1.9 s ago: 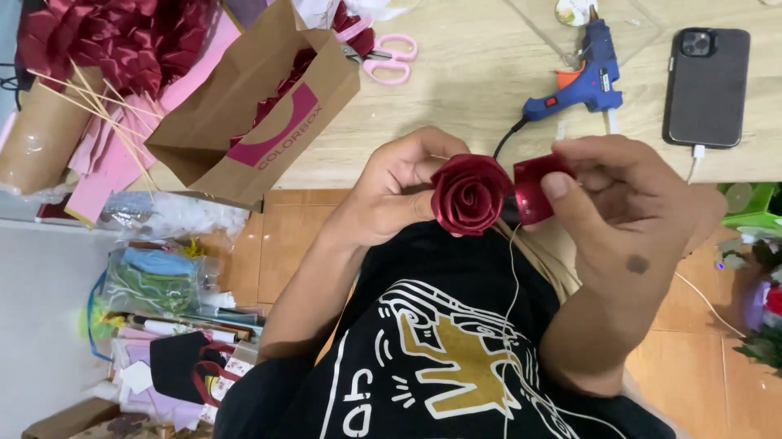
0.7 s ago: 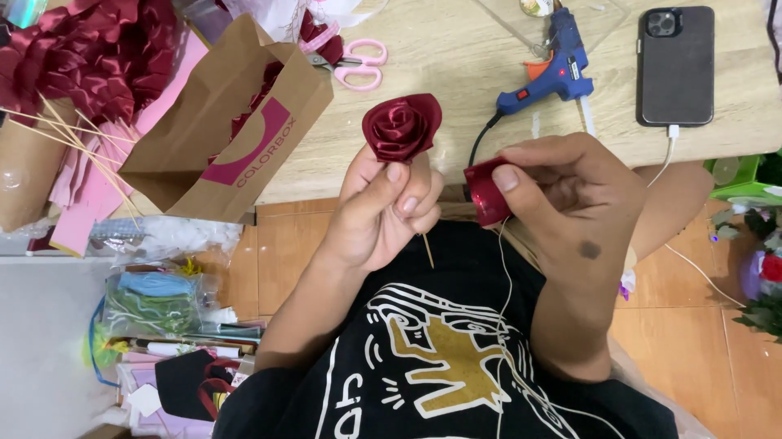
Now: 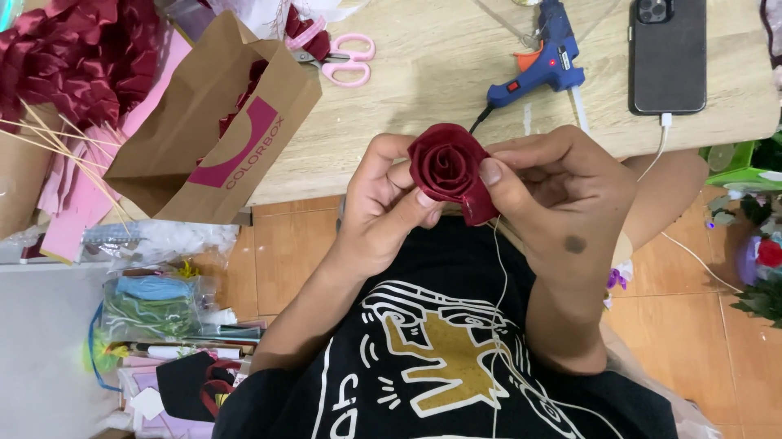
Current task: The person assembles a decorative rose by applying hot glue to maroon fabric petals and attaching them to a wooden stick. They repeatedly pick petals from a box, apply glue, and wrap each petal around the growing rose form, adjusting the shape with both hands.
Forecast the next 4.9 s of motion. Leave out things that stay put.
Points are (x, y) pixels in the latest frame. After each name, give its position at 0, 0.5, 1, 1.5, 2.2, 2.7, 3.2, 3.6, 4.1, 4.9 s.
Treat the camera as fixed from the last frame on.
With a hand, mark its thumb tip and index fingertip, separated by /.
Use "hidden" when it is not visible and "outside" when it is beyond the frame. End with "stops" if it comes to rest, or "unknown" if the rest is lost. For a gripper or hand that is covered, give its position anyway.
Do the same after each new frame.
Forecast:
maroon fabric rose on a wooden stick: (445, 161) (450, 168) (450, 170) (456, 178) (444, 171) (424, 154) (427, 152) (421, 145) (426, 146) (429, 180)
maroon fabric petal: (479, 195) (487, 197) (490, 193) (491, 192) (481, 189) (460, 144) (457, 145) (454, 139) hidden hidden
left hand: (433, 190)/(426, 161) (435, 192)/(426, 168) (433, 192)/(421, 173) (435, 196)/(432, 165) (430, 194)/(438, 182) (414, 181)/(414, 155) (414, 178)/(411, 146) (412, 174)/(407, 143) (417, 172)/(406, 145) (425, 197)/(405, 177)
right hand: (486, 163)/(500, 159) (492, 164)/(502, 160) (506, 161)/(500, 155) (503, 156)/(501, 148) (479, 156)/(484, 146) (479, 157)/(477, 144) (465, 162)/(469, 144) (458, 161)/(459, 146) (455, 165)/(461, 154) (449, 199)/(459, 182)

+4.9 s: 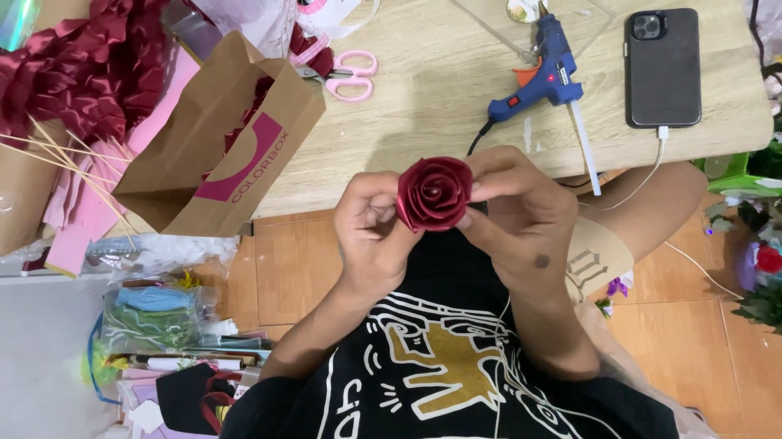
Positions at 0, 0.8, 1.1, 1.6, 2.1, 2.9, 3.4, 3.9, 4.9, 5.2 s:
maroon fabric rose on a wooden stick: (434, 193) (454, 244) (448, 257) (447, 269) (447, 254) (459, 240) (519, 222) (478, 155) (496, 281) (485, 290)
left hand: (430, 209)/(410, 189) (443, 256)/(426, 224) (440, 264)/(419, 232) (439, 256)/(427, 238) (433, 262)/(439, 224) (440, 235)/(442, 231) (478, 236)/(484, 230) (455, 193)/(453, 201) (469, 251)/(475, 248) (470, 256)/(484, 223)
right hand: (454, 211)/(464, 195) (467, 255)/(482, 250) (471, 281)/(488, 269) (488, 267)/(487, 270) (485, 242)/(482, 256) (443, 256)/(447, 199) (444, 243)/(470, 229) (441, 189)/(433, 180) (413, 309)/(457, 281) (404, 316)/(447, 294)

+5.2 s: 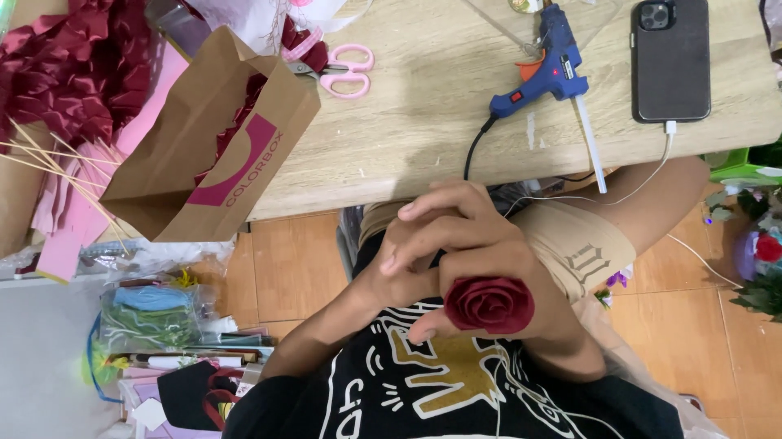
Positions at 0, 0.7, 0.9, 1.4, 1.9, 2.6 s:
maroon fabric rose on a wooden stick: (489, 305) (478, 311) (478, 308) (477, 309) (501, 318) (391, 270)
left hand: (471, 265)/(486, 231) (459, 265)/(459, 245) (459, 269)/(457, 251) (455, 263)/(463, 242) (467, 277)/(470, 247) (380, 244)/(384, 212)
right hand: (404, 338)/(449, 311) (387, 312)/(439, 300) (388, 339)/(438, 311) (388, 316)/(434, 300) (408, 343)/(453, 321) (492, 291)/(477, 181)

